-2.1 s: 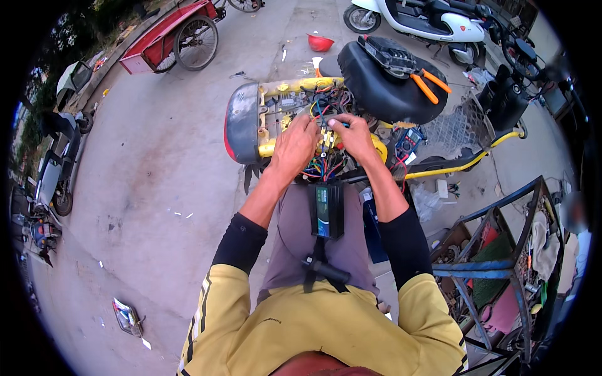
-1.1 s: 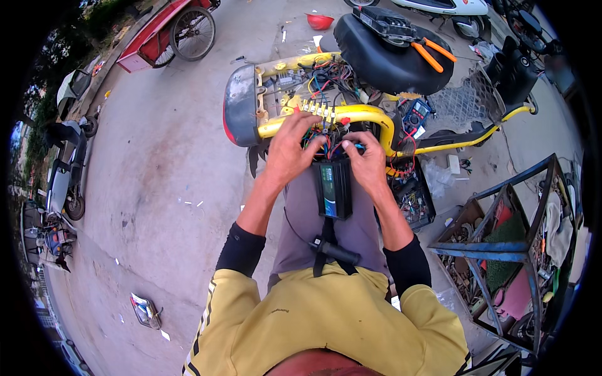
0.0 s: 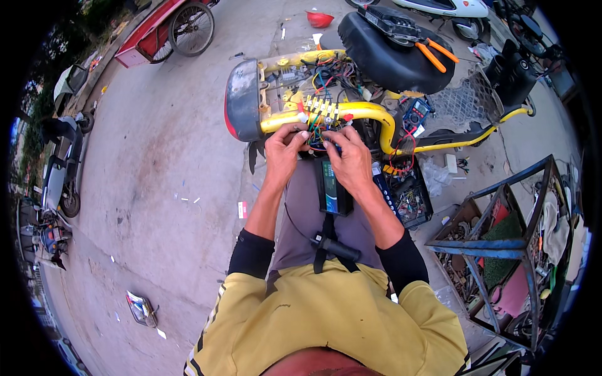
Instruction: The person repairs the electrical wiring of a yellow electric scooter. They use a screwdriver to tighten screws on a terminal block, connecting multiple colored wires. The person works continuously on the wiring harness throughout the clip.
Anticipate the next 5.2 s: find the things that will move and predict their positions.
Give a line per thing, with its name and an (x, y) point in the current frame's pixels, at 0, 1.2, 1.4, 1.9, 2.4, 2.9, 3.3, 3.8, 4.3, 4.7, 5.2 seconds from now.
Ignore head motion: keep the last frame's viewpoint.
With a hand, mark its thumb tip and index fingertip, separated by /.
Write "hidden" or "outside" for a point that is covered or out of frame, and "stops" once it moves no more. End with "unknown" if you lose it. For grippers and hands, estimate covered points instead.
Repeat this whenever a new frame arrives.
teal-handled screwdriver: (336, 148) (333, 135) (335, 136) (337, 137) (340, 138) (334, 111) stops
bundle of colored wires: (318, 139) (318, 132) (321, 130) (323, 130) (323, 133) (328, 136) stops
left hand: (304, 133)/(305, 127) (310, 143)/(312, 136) (316, 139)/(318, 133) (315, 129)/(316, 122) (320, 137)/(318, 130) (321, 130)/(318, 124) stops
right hand: (327, 144)/(327, 135) (329, 145)/(324, 137) (328, 140)/(325, 136) (328, 137)/(325, 130) (332, 137)/(326, 123) (327, 111)/(331, 107) stops

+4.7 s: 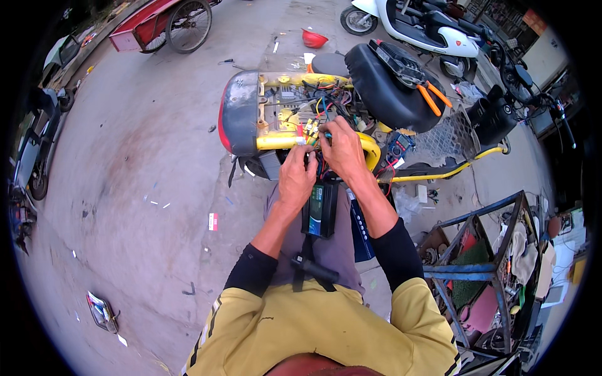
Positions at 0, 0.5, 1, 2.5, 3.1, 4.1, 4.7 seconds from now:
teal-handled screwdriver: (327, 135) (331, 135) (331, 135) (319, 139) (407, 115) (363, 132) (337, 123)
right hand: (320, 133)/(325, 130) (320, 134)/(328, 129) (321, 135)/(326, 130) (318, 137)/(322, 131) (393, 105)/(397, 102) (353, 124)/(353, 121) (326, 118)/(331, 118)

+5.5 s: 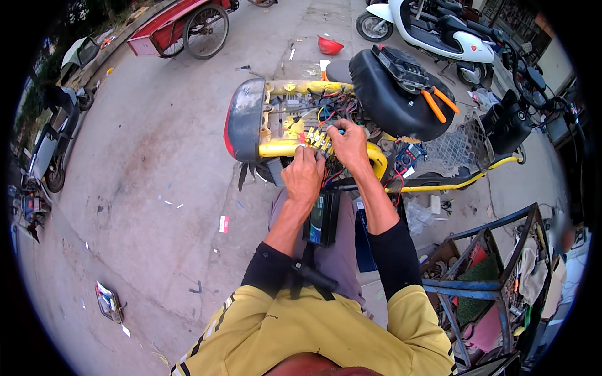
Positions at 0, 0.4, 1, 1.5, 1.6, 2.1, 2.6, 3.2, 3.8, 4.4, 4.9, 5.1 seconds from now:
teal-handled screwdriver: (340, 132) (340, 130) (347, 131) (347, 131) (347, 131) (350, 133) (350, 132) (343, 130) (341, 128) (351, 170) (350, 170) (350, 135)

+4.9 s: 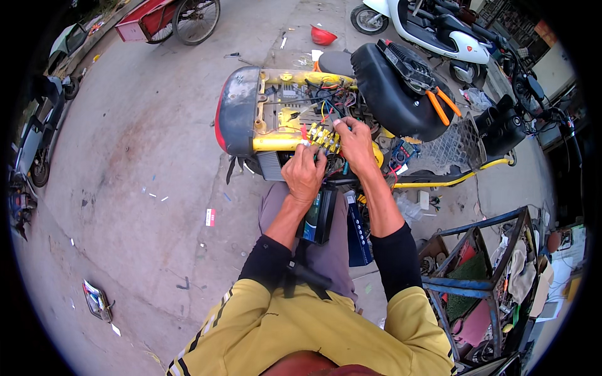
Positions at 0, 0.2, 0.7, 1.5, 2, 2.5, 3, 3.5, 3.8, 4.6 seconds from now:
teal-handled screwdriver: (346, 166) (348, 130) (343, 131) (343, 128) hidden hidden hidden (345, 130) (341, 128) (341, 126)
yellow terminal block: (325, 137) (324, 137) (319, 139) (318, 137) (334, 137) (339, 129) (336, 130) (322, 140) (318, 137) (319, 136)
left hand: (318, 152)/(314, 148) (319, 155)/(314, 150) (315, 173)/(317, 166) (314, 166)/(316, 158) (327, 180)/(325, 176) (337, 164)/(330, 158) (334, 160)/(325, 154) (312, 168)/(312, 161) (313, 159)/(310, 154) (310, 159)/(306, 156)
right hand: (337, 121)/(335, 127) (334, 122)/(334, 126) (330, 123)/(335, 124) (330, 121)/(335, 122) (337, 118)/(343, 119) (342, 106)/(346, 108) (347, 109)/(350, 111) (330, 123)/(334, 123) stops

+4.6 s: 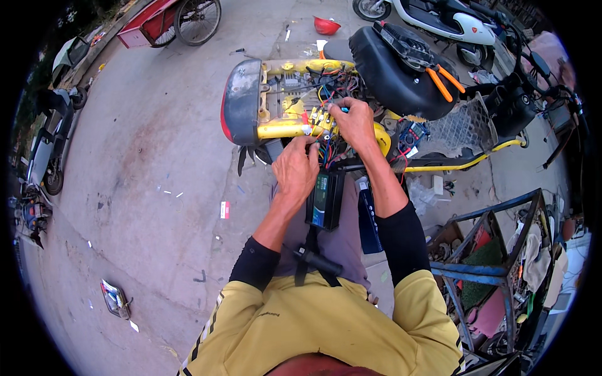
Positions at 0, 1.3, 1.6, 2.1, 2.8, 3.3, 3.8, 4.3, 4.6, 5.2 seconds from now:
teal-handled screwdriver: (344, 110) (343, 109) (344, 110) (344, 105) (345, 108) (353, 108) (428, 91) (392, 114) (353, 127) (349, 129)
bundle of colored wires: (326, 150) (335, 149) stops
left hand: (315, 144)/(311, 141) (320, 133)/(313, 136) (320, 130)/(314, 134) (322, 129)/(315, 132) (324, 140)/(325, 130) (328, 141)/(328, 130) (327, 142)/(327, 131) (331, 143)/(330, 131) stops
right hand: (331, 105)/(335, 107) (329, 106)/(333, 108) (329, 106)/(334, 108) (327, 106)/(332, 107) (330, 115)/(337, 111) (340, 110)/(343, 104) (418, 81)/(423, 78) (378, 101)/(382, 98) (340, 122)/(343, 117) (337, 125)/(342, 120)

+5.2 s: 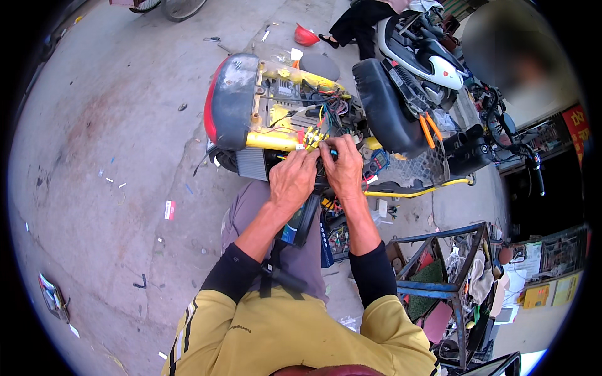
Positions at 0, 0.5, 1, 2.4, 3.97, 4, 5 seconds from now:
teal-handled screwdriver: (333, 152) (332, 152) (333, 152) (332, 150) (353, 156) (352, 158) (331, 146)
right hand: (322, 145)/(328, 142) (324, 146)/(326, 140) (320, 145)/(326, 141) (323, 144)/(328, 141) (372, 128)/(363, 115) (371, 130)/(363, 116) (344, 152)/(342, 139)

